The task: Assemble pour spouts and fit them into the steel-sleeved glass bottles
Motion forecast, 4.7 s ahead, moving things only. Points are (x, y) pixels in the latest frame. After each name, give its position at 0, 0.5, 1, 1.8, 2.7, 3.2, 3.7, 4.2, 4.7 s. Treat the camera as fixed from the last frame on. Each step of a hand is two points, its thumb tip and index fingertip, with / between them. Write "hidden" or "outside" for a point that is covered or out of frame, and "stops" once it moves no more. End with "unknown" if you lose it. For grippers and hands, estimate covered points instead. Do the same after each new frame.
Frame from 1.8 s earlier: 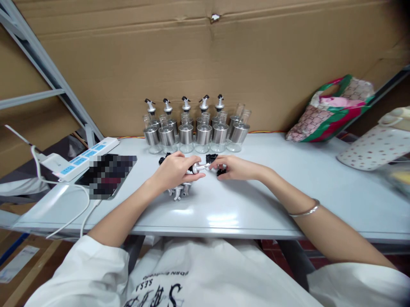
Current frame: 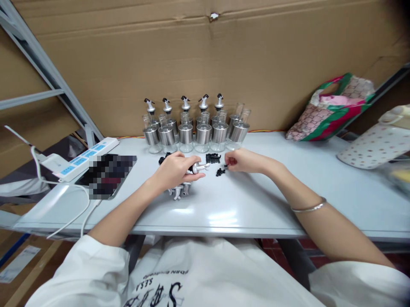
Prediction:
silver pour spout: (199, 167) (199, 167) (200, 167) (200, 167) (201, 166) (201, 168) (203, 162) (207, 161) (208, 161)
black ribbed rubber stopper: (190, 169) (190, 169) (190, 168) (191, 168) (192, 168) (193, 168) (196, 163) (199, 161) (200, 161)
left hand: (203, 175)/(198, 163) (204, 175)/(198, 163) (204, 175)/(198, 163) (203, 175)/(198, 163) (203, 175)/(199, 164) (205, 181)/(203, 158) (205, 174)/(202, 155) (201, 165)/(200, 165) (201, 163)/(201, 166)
right hand: (232, 168)/(230, 168) (235, 167)/(233, 167) (234, 168)/(229, 170) (230, 168)/(226, 168) (220, 168)/(214, 163) (206, 173)/(205, 168) (208, 166)/(205, 162) (214, 162)/(209, 158) (211, 167)/(214, 162)

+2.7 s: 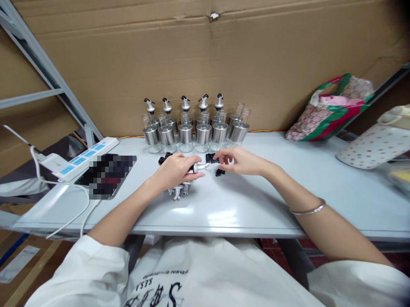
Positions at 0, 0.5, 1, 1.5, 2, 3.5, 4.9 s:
silver pour spout: (201, 166) (201, 168) (203, 162) (207, 161) (208, 161) (204, 162) (212, 159)
black ribbed rubber stopper: (192, 168) (193, 168) (196, 163) (199, 161) (200, 161) (197, 162) (202, 158)
left hand: (203, 175)/(199, 164) (205, 181)/(203, 158) (205, 174)/(202, 155) (201, 165)/(200, 165) (201, 163)/(201, 166) (198, 158)/(188, 169) (201, 165)/(196, 159)
right hand: (220, 168)/(214, 163) (206, 173)/(204, 168) (208, 166)/(205, 162) (214, 162)/(209, 158) (211, 167)/(214, 162) (205, 170)/(211, 168) (214, 152)/(229, 171)

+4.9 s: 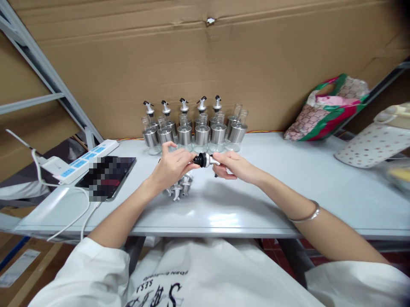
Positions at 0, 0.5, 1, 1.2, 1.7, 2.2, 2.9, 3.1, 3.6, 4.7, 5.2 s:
silver pour spout: (210, 160) (208, 161) (203, 159) (203, 158) (204, 155) (204, 157) (200, 162) (199, 164) (184, 168) (177, 173) (177, 173)
black ribbed rubber stopper: (201, 159) (198, 160) (194, 158) (193, 155) (163, 150) (161, 155) stops
left hand: (200, 166)/(195, 160) (194, 162)/(192, 162) (188, 155)/(187, 159) (187, 154)/(188, 155) (162, 149)/(158, 154) (159, 157)/(159, 158) (157, 156)/(159, 155) (158, 156)/(161, 155) (157, 157)/(162, 155) (159, 164)/(163, 161) (161, 164)/(162, 160)
right hand: (212, 153)/(227, 172) (209, 157)/(220, 175) (208, 162)/(203, 167) (208, 160)/(201, 161) (210, 156)/(204, 157) (209, 159)/(205, 160) (204, 166)/(201, 166) (202, 166)/(199, 166) (189, 166)/(187, 168) (183, 181)/(182, 177) (183, 181)/(180, 174)

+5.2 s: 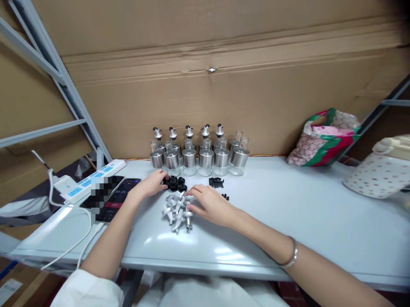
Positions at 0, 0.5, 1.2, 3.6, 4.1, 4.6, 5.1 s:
steel-sleeved glass bottle: (161, 152) (161, 152) (161, 152) (159, 153) (158, 153) (153, 145) (186, 164)
silver pour spout with black stopper: (158, 135) (158, 135) (158, 135) (156, 139) (155, 140) (145, 115) (215, 142)
black spout flip lever: (157, 129) (157, 129) (157, 129) (154, 134) (153, 134) (144, 107) (229, 133)
left hand: (166, 186)/(167, 182) (166, 181)/(169, 175) (160, 134)/(159, 135) (163, 134)/(161, 137) (159, 142)/(161, 144) (155, 114)/(154, 120) (225, 150)/(215, 146)
right hand: (188, 206)/(185, 198) (191, 197)/(187, 188) (199, 132)/(197, 130) unknown

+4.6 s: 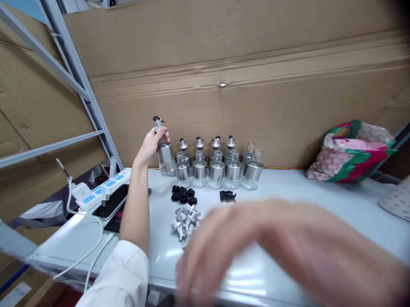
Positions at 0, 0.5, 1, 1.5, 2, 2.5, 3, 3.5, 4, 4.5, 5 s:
steel-sleeved glass bottle: (166, 156) (199, 177) (201, 182) (206, 183) (169, 162) (171, 166) stops
silver pour spout with black stopper: (159, 127) (228, 155) (225, 157) (247, 141) (253, 137) (234, 146) (206, 178) (222, 193) (216, 199) (217, 207) (218, 214)
black spout flip lever: (158, 119) (244, 148) (241, 150) (270, 133) (279, 129) (255, 137) (215, 176) (226, 190) (223, 194) (228, 200) (226, 205)
left hand: (168, 127)/(167, 132) (239, 164)/(229, 159) (243, 167)/(228, 167) (231, 158)/(224, 160) (173, 141)/(168, 144) (174, 151)/(171, 151) (172, 150)/(168, 143) (228, 207)/(230, 182) (224, 209)/(226, 190) (233, 222)/(213, 205) (235, 223)/(214, 216)

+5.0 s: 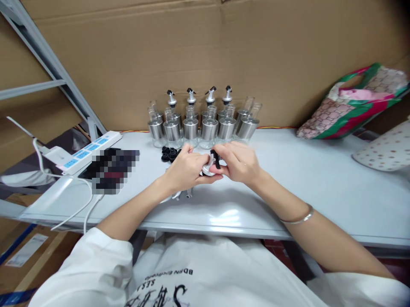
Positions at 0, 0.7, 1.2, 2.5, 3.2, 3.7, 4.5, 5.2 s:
silver pour spout with black stopper: (208, 169) (203, 160) (204, 156) (202, 158) (205, 160) (201, 158) (202, 152) hidden
black spout flip lever: (216, 159) (226, 151) hidden (223, 154) (225, 154) hidden hidden hidden
left hand: (223, 175)/(203, 172) (211, 167)/(198, 164) (209, 165)/(199, 158) (205, 167)/(196, 160) (203, 167)/(203, 159) (198, 165)/(197, 164) (199, 160)/(201, 153) (217, 172)/(221, 155)
right hand: (209, 170)/(207, 152) (230, 146)/(232, 155) unknown

